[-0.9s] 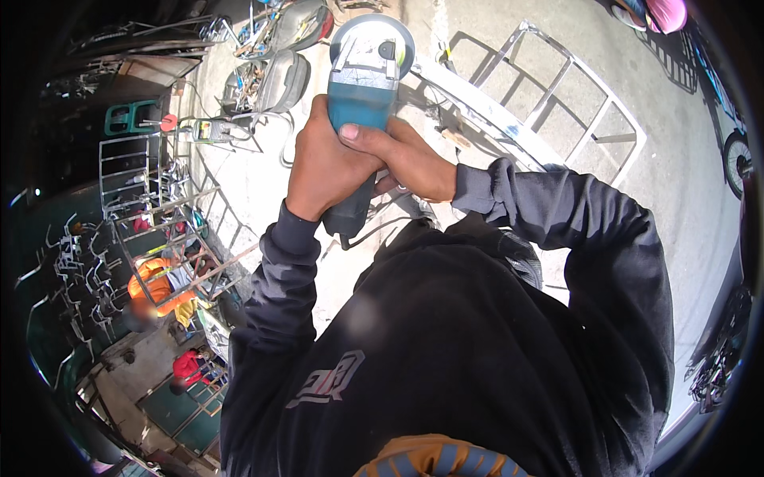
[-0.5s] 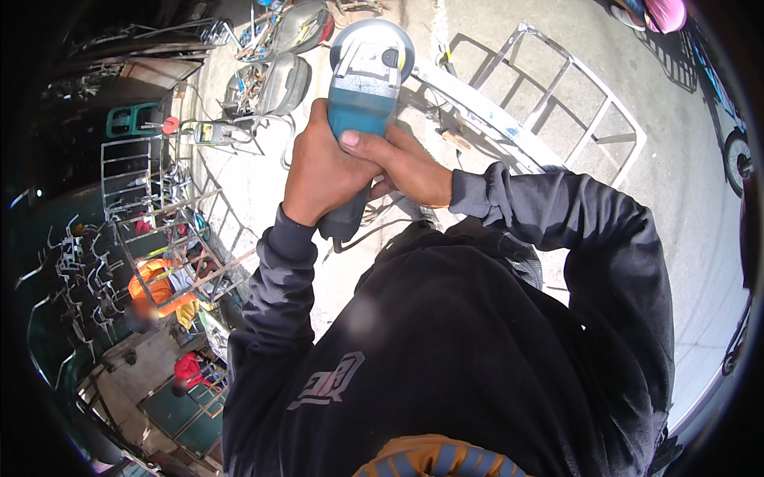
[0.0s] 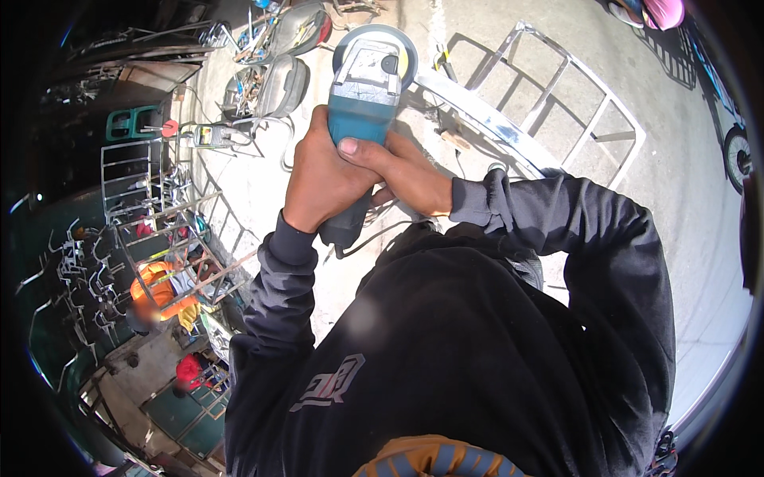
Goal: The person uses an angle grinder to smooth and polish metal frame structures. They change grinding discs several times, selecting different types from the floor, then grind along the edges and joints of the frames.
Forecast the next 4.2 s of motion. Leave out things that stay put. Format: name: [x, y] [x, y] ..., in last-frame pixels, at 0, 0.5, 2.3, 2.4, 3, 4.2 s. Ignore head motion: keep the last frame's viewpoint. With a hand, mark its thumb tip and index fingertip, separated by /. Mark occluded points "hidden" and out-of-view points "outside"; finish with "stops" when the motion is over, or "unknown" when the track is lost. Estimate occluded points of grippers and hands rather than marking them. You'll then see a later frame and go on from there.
teal angle grinder: [363, 120] [362, 120] [356, 118] [355, 118] [360, 115] [354, 149]
left hand: [382, 154]/[345, 118] [382, 156]/[346, 117] [366, 150]/[336, 111] [366, 150]/[336, 111] [374, 149]/[337, 114] [388, 173]/[363, 145]
right hand: [343, 138]/[343, 136] [343, 137]/[344, 136] [338, 131]/[332, 129] [338, 130]/[332, 128] [343, 131]/[333, 131] [363, 167]/[368, 153]

